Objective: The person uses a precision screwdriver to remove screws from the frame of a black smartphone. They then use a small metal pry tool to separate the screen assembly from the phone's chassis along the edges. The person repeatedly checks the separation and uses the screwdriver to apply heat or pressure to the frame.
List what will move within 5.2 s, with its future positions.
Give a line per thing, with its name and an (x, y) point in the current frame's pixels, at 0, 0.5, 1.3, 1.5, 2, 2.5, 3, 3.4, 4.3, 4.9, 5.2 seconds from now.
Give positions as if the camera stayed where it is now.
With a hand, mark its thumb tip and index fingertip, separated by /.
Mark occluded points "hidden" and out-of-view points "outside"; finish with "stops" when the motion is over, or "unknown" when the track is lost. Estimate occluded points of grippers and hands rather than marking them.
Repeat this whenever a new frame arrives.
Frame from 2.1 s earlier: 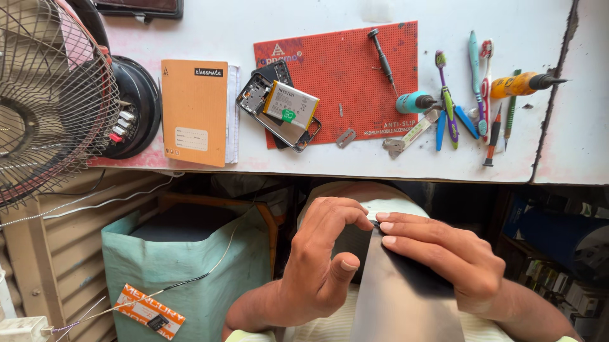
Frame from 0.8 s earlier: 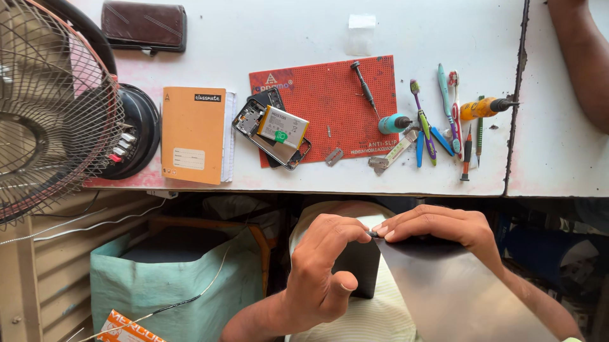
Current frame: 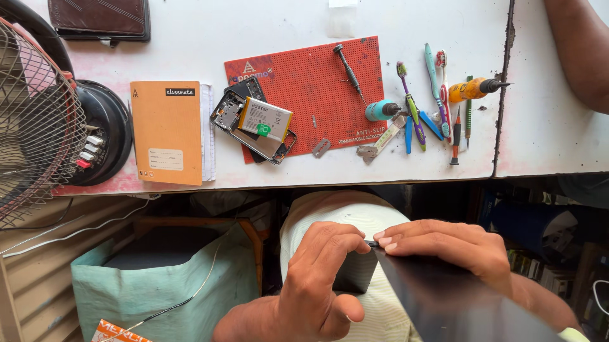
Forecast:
black smartphone screen assembly: (354, 269) (348, 255) (355, 255) (355, 262) (369, 278) (366, 266) (365, 262) (364, 265) (366, 253) (365, 264) (367, 263)
black Super X plastic sheet: (462, 304) (400, 297) (478, 224) (500, 298) (476, 330) (449, 325) (505, 323) (503, 325) (452, 315) (504, 314) (505, 314)
left hand: (357, 312)/(359, 248) (351, 278)/(359, 234) (334, 263)/(354, 210) (328, 245)/(369, 221) (347, 294)/(386, 258) (347, 281)/(382, 255) (348, 269)/(379, 253) (347, 279)/(378, 252) (357, 263)/(378, 247) (354, 282)/(379, 248) (352, 272)/(380, 248)
right hand: (407, 281)/(394, 244) (399, 267)/(385, 233) (400, 229)/(395, 218) (423, 262)/(409, 242) (430, 296)/(417, 277) (407, 281)/(405, 269) (421, 283)/(405, 262) (418, 284)/(407, 267) (406, 271)/(400, 252) (420, 276)/(404, 265) (420, 273)/(407, 261)

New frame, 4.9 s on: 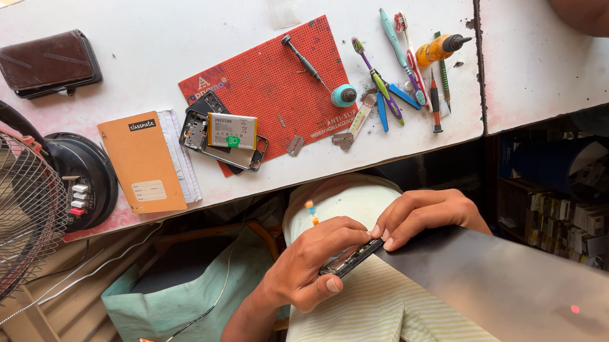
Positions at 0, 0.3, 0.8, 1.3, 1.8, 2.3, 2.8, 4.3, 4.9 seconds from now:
black smartphone screen assembly: (352, 258) (354, 258) (368, 247) (376, 244) (379, 244) (381, 241) (381, 240) (371, 246) (395, 244)
black Super X plastic sheet: (500, 287) (499, 288) (426, 133) (418, 127) (417, 140) (418, 132) (391, 122) (397, 147) (539, 295)
left hand: (338, 282)/(369, 237) (334, 273)/(370, 237) (340, 222)/(346, 205) (355, 225)/(363, 205) (353, 227)/(361, 207) (352, 227)/(364, 202) (351, 228)/(364, 198) (344, 217)/(363, 205) (368, 263)/(413, 220)
right hand: (411, 260)/(395, 250) (410, 257)/(397, 247) (394, 205)/(389, 189) (395, 202)/(392, 187) (397, 205)/(393, 187) (394, 198)/(391, 181) (386, 198)/(378, 184) (386, 209)/(383, 195) (436, 256)/(430, 233)

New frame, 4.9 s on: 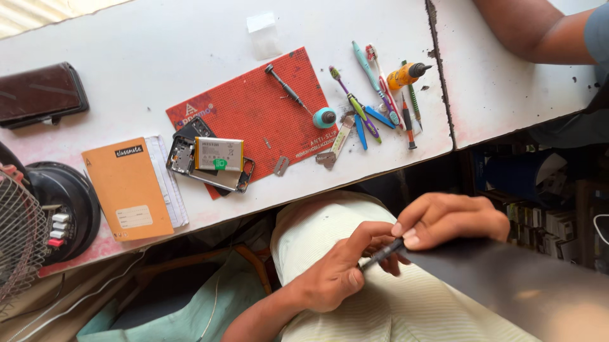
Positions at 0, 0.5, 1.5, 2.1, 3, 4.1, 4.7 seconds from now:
black smartphone screen assembly: (381, 255) (362, 268) (357, 261) (364, 252) (362, 248) (336, 268) (341, 268)
black Super X plastic sheet: (514, 293) (465, 314) (492, 300) (486, 290) (482, 255) (469, 233) (459, 234)
left hand: (356, 274)/(397, 231) (346, 289)/(382, 248) (346, 275)/(377, 241) (349, 259)/(378, 238) (357, 248)/(376, 239) (345, 234)/(371, 248) (352, 231)/(372, 252)
right hand: (420, 263)/(412, 242) (400, 276)/(399, 266) (403, 270)/(392, 252) (394, 262)/(389, 244) (379, 250)/(380, 236) (379, 244)/(379, 235) (381, 240)/(379, 230)

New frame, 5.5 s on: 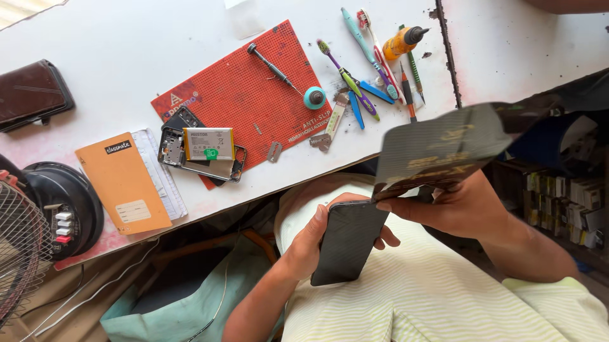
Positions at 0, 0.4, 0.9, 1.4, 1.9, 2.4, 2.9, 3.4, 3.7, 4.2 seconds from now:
black smartphone screen assembly: (348, 242) (351, 242) (355, 240) (359, 241) (357, 245) (329, 274) (320, 242) (328, 223) (337, 223) (321, 216)
black Super X plastic sheet: (442, 152) (445, 149) (437, 134) (449, 130) (456, 167) (416, 216) (431, 179) (404, 177) (370, 177) (383, 172)
left hand: (320, 203)/(379, 207) (324, 206)/(383, 206) (332, 201)/(387, 208) (342, 199)/(394, 203) (355, 199)/(387, 230) (358, 218)/(370, 260) (290, 218)/(305, 220) (307, 179)/(299, 195) (326, 178)/(315, 189) (275, 173)/(298, 176)
right hand: (390, 208)/(389, 188) (394, 205)/(395, 186) (390, 203)/(388, 182) (388, 199)/(387, 175) (391, 205)/(384, 193) (382, 231)/(369, 222) (387, 221)/(383, 210) (385, 230)/(382, 218) (388, 228)/(381, 211) (389, 230)/(382, 218)

